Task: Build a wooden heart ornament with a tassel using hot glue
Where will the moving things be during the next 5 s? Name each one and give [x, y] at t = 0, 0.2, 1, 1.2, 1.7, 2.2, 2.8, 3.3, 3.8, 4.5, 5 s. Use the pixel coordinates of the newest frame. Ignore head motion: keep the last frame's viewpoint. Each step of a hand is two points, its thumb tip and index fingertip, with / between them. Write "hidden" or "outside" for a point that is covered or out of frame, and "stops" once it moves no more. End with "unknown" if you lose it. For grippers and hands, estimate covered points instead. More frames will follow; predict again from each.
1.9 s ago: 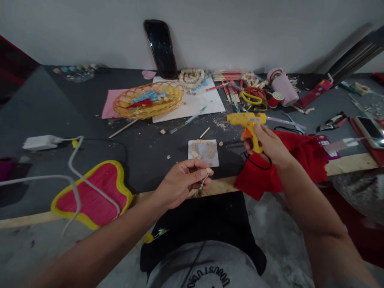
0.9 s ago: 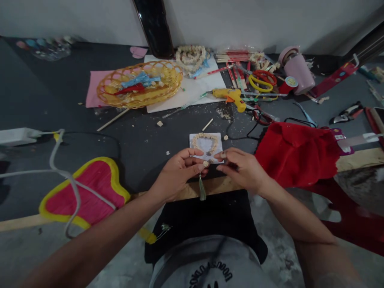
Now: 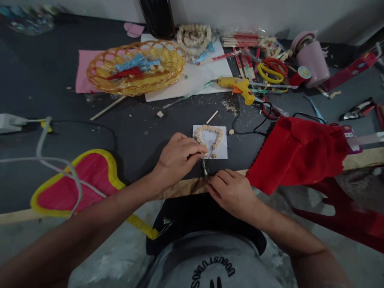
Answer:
green tassel: [206, 174] [208, 177] [209, 180] [208, 181] [209, 183] [218, 170] hidden hidden hidden hidden hidden
small wooden bead: [214, 155] [214, 155] [215, 159] [214, 160] [211, 163] [226, 153] [223, 150] [226, 151] [227, 149] [227, 152] [224, 155]
left hand: [204, 153]/[208, 154] [202, 152]/[206, 154] [199, 143]/[206, 142] [199, 144]/[206, 144] [194, 138]/[204, 141] [192, 136]/[203, 137] [199, 144]/[204, 142] [199, 147]/[205, 145] [198, 146]/[205, 145] [201, 145]/[205, 146] [201, 145]/[204, 149]
right hand: [210, 183]/[214, 188] [206, 189]/[216, 191] [207, 164]/[209, 162] [201, 157]/[205, 159] [204, 166]/[209, 168] [218, 153]/[219, 158] [212, 151]/[217, 156] [209, 151]/[215, 155] [210, 150]/[214, 153] [214, 152]/[219, 157] [212, 154]/[218, 159]

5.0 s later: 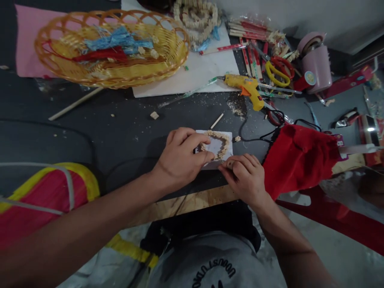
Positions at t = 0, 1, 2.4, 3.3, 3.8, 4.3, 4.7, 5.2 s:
small wooden bead: [230, 164] [225, 168] [227, 167] hidden hidden hidden [229, 162] [220, 170]
left hand: [207, 154]/[210, 158] [209, 157]/[212, 155] [194, 140]/[204, 139] [211, 160]/[216, 156] [213, 157]/[214, 156] [214, 157]/[214, 157] [211, 157]/[211, 158] [212, 166]/[213, 165]
right hand: [220, 164]/[226, 170] [220, 169]/[222, 171] [219, 170]/[222, 171] [228, 170]/[228, 175] [226, 180]/[228, 182] [224, 167]/[223, 166] [227, 167]/[225, 168] [214, 177]/[214, 177]

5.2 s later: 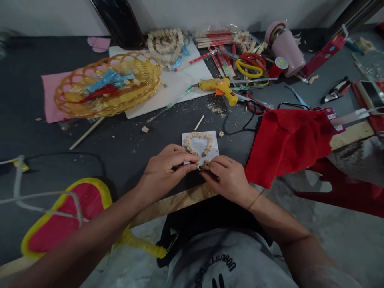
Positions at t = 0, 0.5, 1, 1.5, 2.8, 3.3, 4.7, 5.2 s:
green tassel: [205, 171] [207, 170] [208, 173] [210, 175] [216, 174] [215, 178] [208, 171] [208, 175]
small wooden bead: [206, 165] [211, 167] [211, 170] [216, 150] [218, 163] [218, 162] [222, 163] [215, 169]
left hand: [195, 161]/[198, 161] [199, 156]/[200, 155] [198, 154]/[201, 154] [199, 158]/[201, 160] [202, 168]/[201, 167] [203, 174]/[201, 171] [196, 161]/[200, 159] [200, 156]/[201, 156]
right hand: [201, 172]/[203, 172] [206, 175]/[209, 175] [204, 178]/[209, 179] [211, 157]/[206, 157] [208, 173]/[205, 170] [202, 183]/[202, 170] [210, 182]/[207, 166] [210, 182]/[206, 177]

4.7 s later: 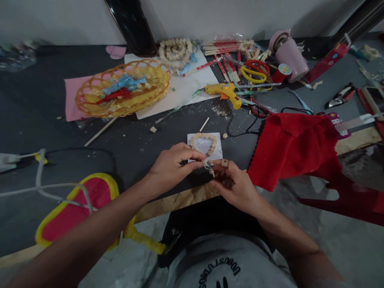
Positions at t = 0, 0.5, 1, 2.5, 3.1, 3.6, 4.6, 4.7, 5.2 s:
green tassel: [211, 170] [211, 175] [211, 174] [211, 177] [206, 183] stops
small wooden bead: [225, 163] [218, 169] [217, 169] [219, 167] [214, 169] [226, 153] [219, 153] [219, 155] [214, 158]
left hand: [200, 160]/[204, 159] [205, 156]/[205, 156] [202, 154]/[205, 153] stops
right hand: [213, 182]/[211, 165] [213, 182]/[210, 177] [213, 179]/[208, 177] [214, 178]/[209, 174] [209, 178]/[205, 178] [219, 162]/[216, 163] [215, 159]/[212, 161] [215, 161]/[213, 162] [212, 162]/[211, 162]

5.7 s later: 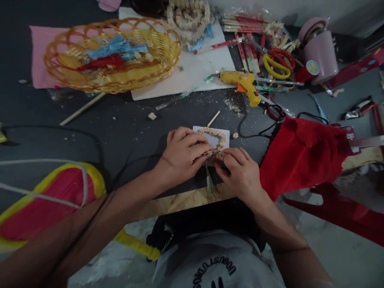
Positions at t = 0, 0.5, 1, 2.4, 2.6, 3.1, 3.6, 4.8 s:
right hand: [217, 160]/[216, 161] [217, 160]/[216, 161] [218, 160]/[213, 153] [219, 161]/[219, 162] stops

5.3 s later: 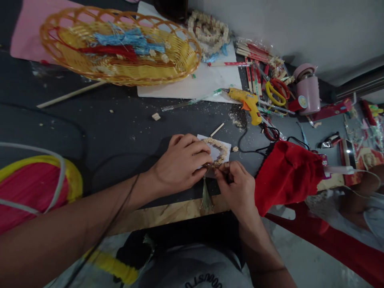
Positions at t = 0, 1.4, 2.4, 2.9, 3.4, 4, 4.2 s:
right hand: [219, 170]/[220, 174] [218, 169]/[213, 166] [218, 169]/[214, 167] [219, 168]/[216, 160] [218, 170]/[215, 172] [217, 165]/[210, 166] [214, 164]/[210, 166]

